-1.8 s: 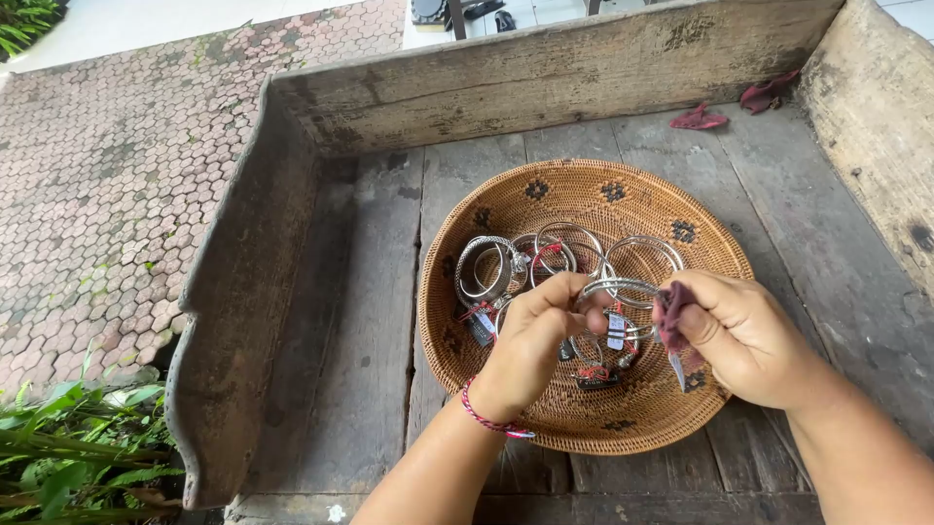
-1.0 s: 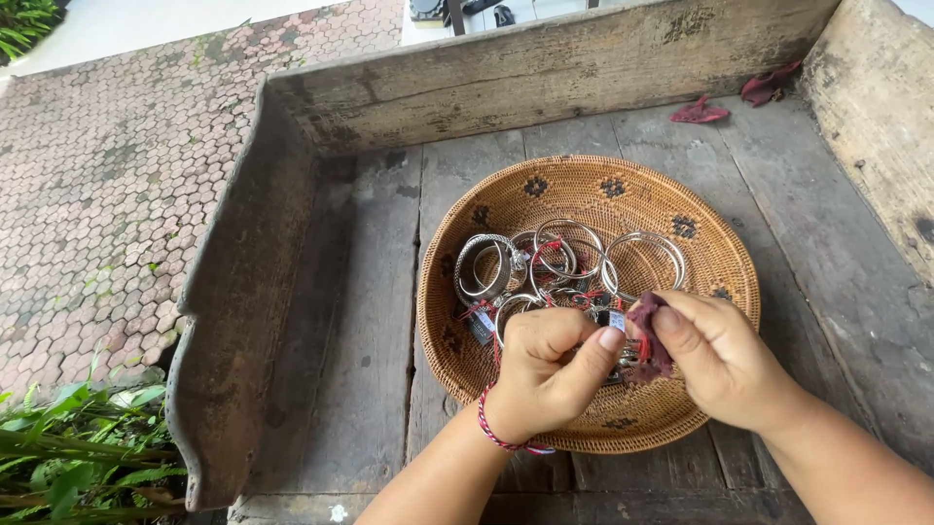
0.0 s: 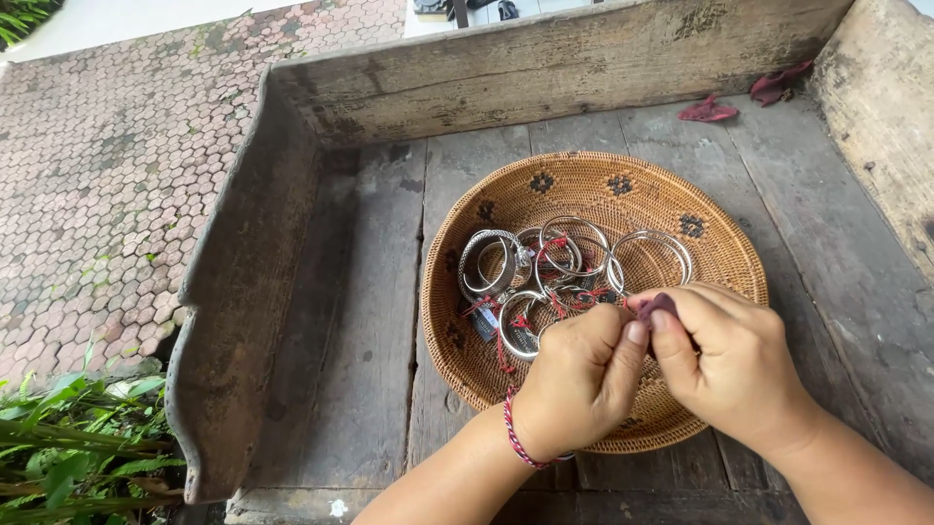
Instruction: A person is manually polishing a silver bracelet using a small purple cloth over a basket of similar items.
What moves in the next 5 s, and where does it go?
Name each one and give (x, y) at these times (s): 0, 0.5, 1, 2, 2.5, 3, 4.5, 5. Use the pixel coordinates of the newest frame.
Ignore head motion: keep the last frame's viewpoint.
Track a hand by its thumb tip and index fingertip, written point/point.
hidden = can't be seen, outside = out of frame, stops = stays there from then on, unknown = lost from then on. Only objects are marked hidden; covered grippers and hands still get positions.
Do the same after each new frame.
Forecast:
silver bracelet with pale stone: (635, 314) (631, 317) (635, 327) (643, 330) (636, 329) (636, 328) (630, 334) (626, 337)
small purple polishing cloth: (657, 309) (675, 314) (658, 322) (672, 328) (672, 309) (691, 311) (663, 350) (649, 347)
left hand: (639, 330)/(618, 360) (601, 294)/(592, 336) (611, 302)/(601, 345) (654, 349)/(633, 347) (630, 333)/(623, 356) (631, 340)/(625, 353) (627, 344)/(612, 374) (622, 347)/(622, 380)
right hand: (656, 312)/(641, 305) (685, 324)/(660, 265) (658, 326)/(636, 297) (680, 324)/(680, 330) (670, 312)/(645, 288) (710, 308)/(656, 285) (669, 355)/(643, 308) (662, 330)/(628, 307)

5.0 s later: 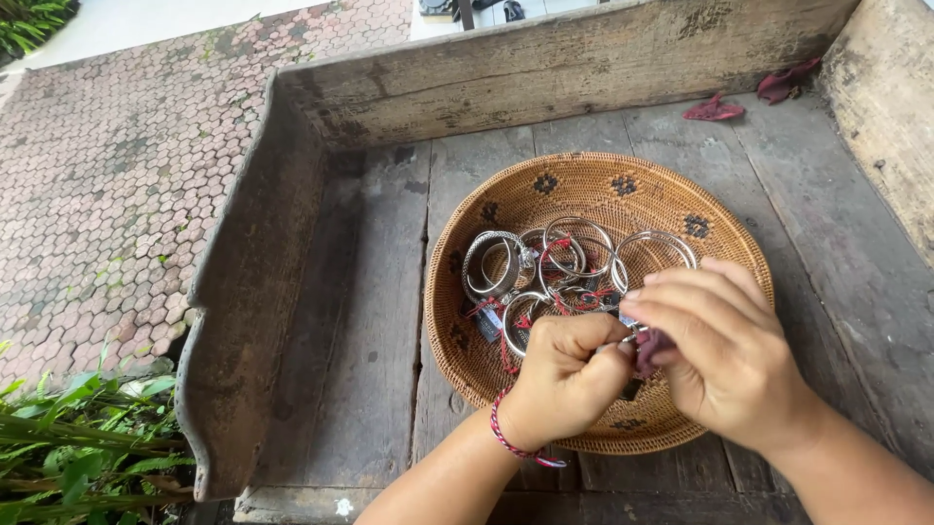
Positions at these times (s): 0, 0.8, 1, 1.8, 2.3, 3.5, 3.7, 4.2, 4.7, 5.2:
silver bracelet with pale stone: (628, 338) (622, 333) (627, 324) (622, 337) (609, 308) (648, 328) (628, 328) (637, 329) (643, 338) (644, 334)
small purple polishing cloth: (651, 349) (648, 342) (670, 304) (665, 324) (644, 321) (687, 310) (648, 331) (684, 311) (694, 306) (675, 306)
left hand: (624, 348)/(624, 381) (624, 349)/(593, 376) (628, 356)/(624, 374) (622, 354)/(624, 347) (626, 314)/(630, 295) (645, 339)/(646, 371) (631, 325)/(613, 363) (617, 309)/(628, 344) (638, 329)/(632, 357) (654, 351)/(634, 373)
right hand: (664, 331)/(630, 308) (664, 343)/(629, 301) (680, 301)/(651, 284) (673, 333)/(658, 311) (643, 333)/(632, 304) (692, 296)/(660, 304) (658, 332)/(635, 304) (697, 308)/(653, 286) (706, 290)/(670, 304) (692, 297)/(657, 314)

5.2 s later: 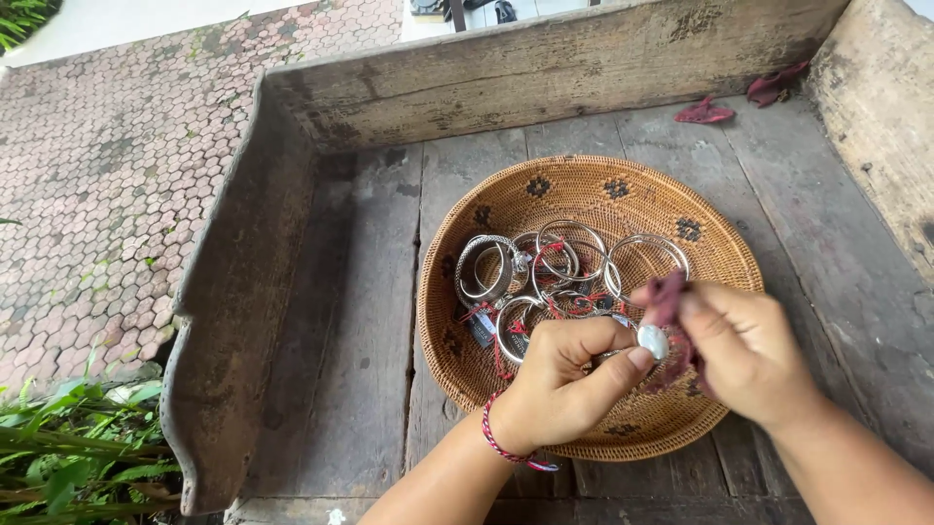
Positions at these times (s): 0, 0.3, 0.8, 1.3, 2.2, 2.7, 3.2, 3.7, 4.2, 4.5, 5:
silver bracelet with pale stone: (636, 338) (633, 336) (633, 319) (643, 335) (618, 316) (621, 331) (626, 342) (620, 347) (628, 344) (624, 336) (635, 332)
small purple polishing cloth: (667, 309) (662, 314) (679, 308) (659, 298) (638, 312) (643, 329) (646, 327) (642, 332) (647, 323) (664, 316) (662, 296)
left hand: (647, 355)/(627, 378) (655, 363)/(640, 358) (644, 350)/(624, 359) (656, 363)/(629, 365) (636, 341)/(619, 352) (618, 321)/(609, 357) (627, 324)/(607, 364) (623, 326)/(616, 361) (622, 325)/(600, 365) (616, 321)/(602, 361) (631, 330)/(643, 320)
right hand: (684, 301)/(649, 318) (666, 323)/(659, 326) (692, 315)/(657, 285) (671, 300)/(662, 305) (648, 317)/(638, 315) (643, 345)/(626, 298) (636, 341)/(624, 303) (633, 352)/(619, 308) (647, 337)/(623, 311) (667, 306)/(645, 319) (666, 300)/(654, 289)

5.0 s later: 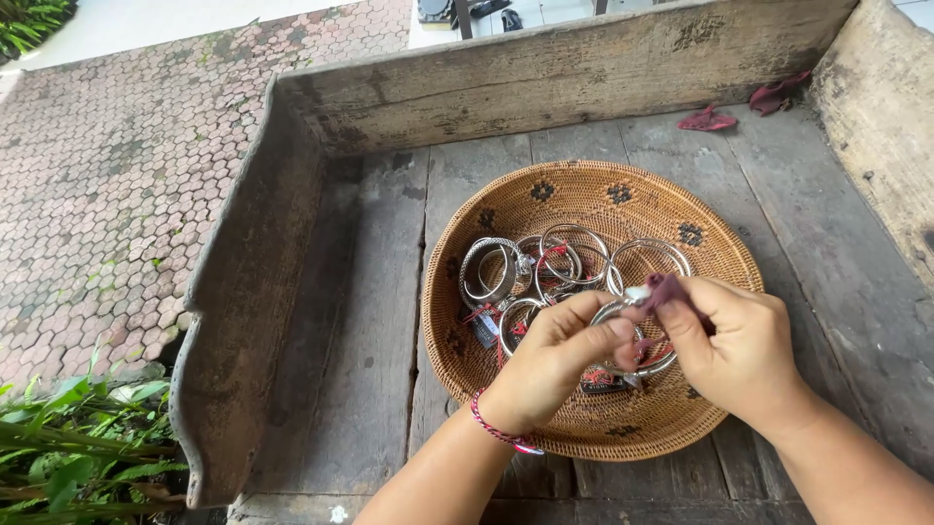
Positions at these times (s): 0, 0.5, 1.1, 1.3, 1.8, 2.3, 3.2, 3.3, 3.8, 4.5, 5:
silver bracelet with pale stone: (635, 332) (629, 338) (632, 356) (617, 334) (610, 351) (690, 348) (618, 332) (635, 336) (668, 349) (672, 349) (648, 336)
small purple polishing cloth: (661, 298) (658, 305) (647, 308) (658, 297) (655, 329) (667, 329) (632, 319) (628, 313) (655, 338) (658, 368) (668, 338)
left hand: (630, 330)/(643, 321) (615, 314)/(627, 344) (618, 331)/(633, 292) (621, 314)/(642, 310) (628, 325)/(642, 316) (636, 339)/(641, 302) (614, 315)/(616, 282) (622, 319)/(627, 286) (620, 334)/(635, 300) (622, 334)/(631, 295) (605, 333)/(613, 299)
right hand: (665, 301)/(654, 290) (667, 307)/(651, 261) (644, 318)/(642, 314) (662, 304)/(647, 266) (661, 328)/(650, 308) (650, 333)/(653, 315) (630, 327)/(630, 312) (637, 337)/(647, 303) (644, 323)/(643, 304) (638, 323)/(636, 308) (674, 311)/(661, 260)

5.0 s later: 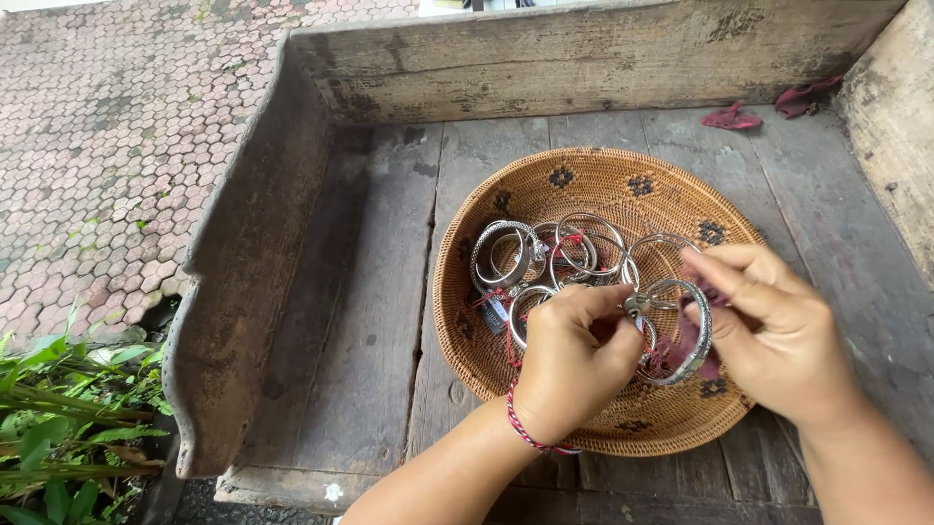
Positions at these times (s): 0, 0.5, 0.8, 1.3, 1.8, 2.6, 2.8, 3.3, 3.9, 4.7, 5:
silver bracelet with pale stone: (671, 332) (697, 348) (662, 320) (669, 320) (685, 332) (671, 305) (674, 300) (670, 298) (669, 315) (654, 298) (654, 297)
small purple polishing cloth: (692, 335) (683, 344) (706, 303) (706, 308) (728, 328) (703, 305) (689, 320) (681, 319) (706, 299) (666, 327) (665, 326)
left hand: (627, 327)/(636, 293) (655, 318)/(639, 353) (651, 321)/(644, 301) (671, 352)/(663, 333) (662, 365)/(661, 344) (675, 354)/(673, 364) (667, 348)/(647, 368) (670, 346)/(666, 357) (676, 364)/(693, 365) (653, 347)/(662, 356) (651, 343)/(659, 356)
right hand: (701, 309)/(691, 255) (677, 312)/(674, 271) (710, 304)/(700, 278) (723, 328)/(693, 300) (755, 346)/(719, 315) (713, 328)/(711, 301) (681, 361)/(680, 336) (680, 354)/(686, 330) (719, 313)/(730, 304) (679, 342)/(683, 326) (667, 355)/(671, 335)

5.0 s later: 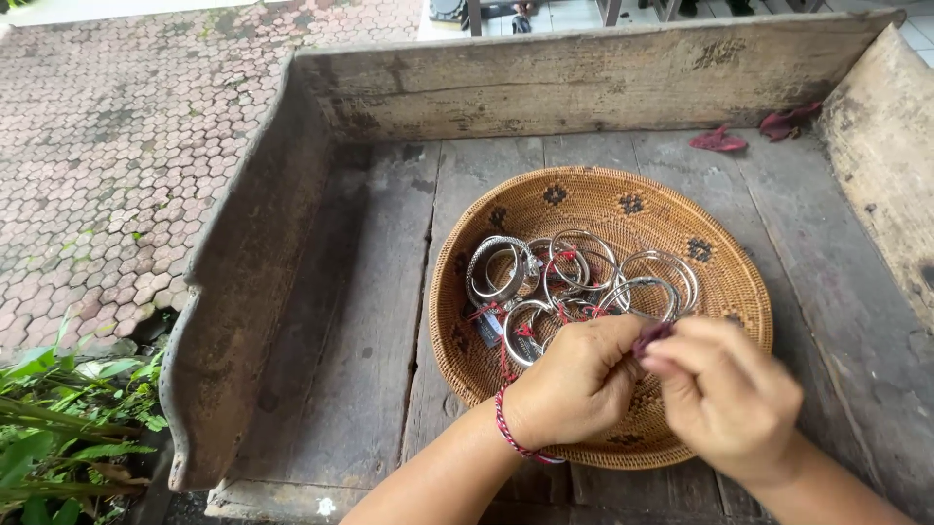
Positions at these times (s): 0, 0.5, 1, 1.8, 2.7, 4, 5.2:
silver bracelet with pale stone: (642, 309) (634, 318) (641, 315) (648, 324) (654, 320) (664, 326) (668, 329)
small purple polishing cloth: (652, 337) (674, 304) (644, 345) (689, 298) (687, 314) (695, 313) (693, 320)
left hand: (639, 354)/(647, 366) (648, 355)/(657, 366) (632, 358)/(635, 368) (647, 358)/(650, 373) (665, 363)/(667, 366) (665, 373)/(625, 389) (666, 382)/(669, 394)
right hand: (655, 365)/(658, 346) (693, 313)/(697, 303) (645, 368)/(647, 351) (707, 309)/(710, 306) (710, 324)/(702, 305) (717, 319)/(716, 303) (725, 317)/(709, 311)

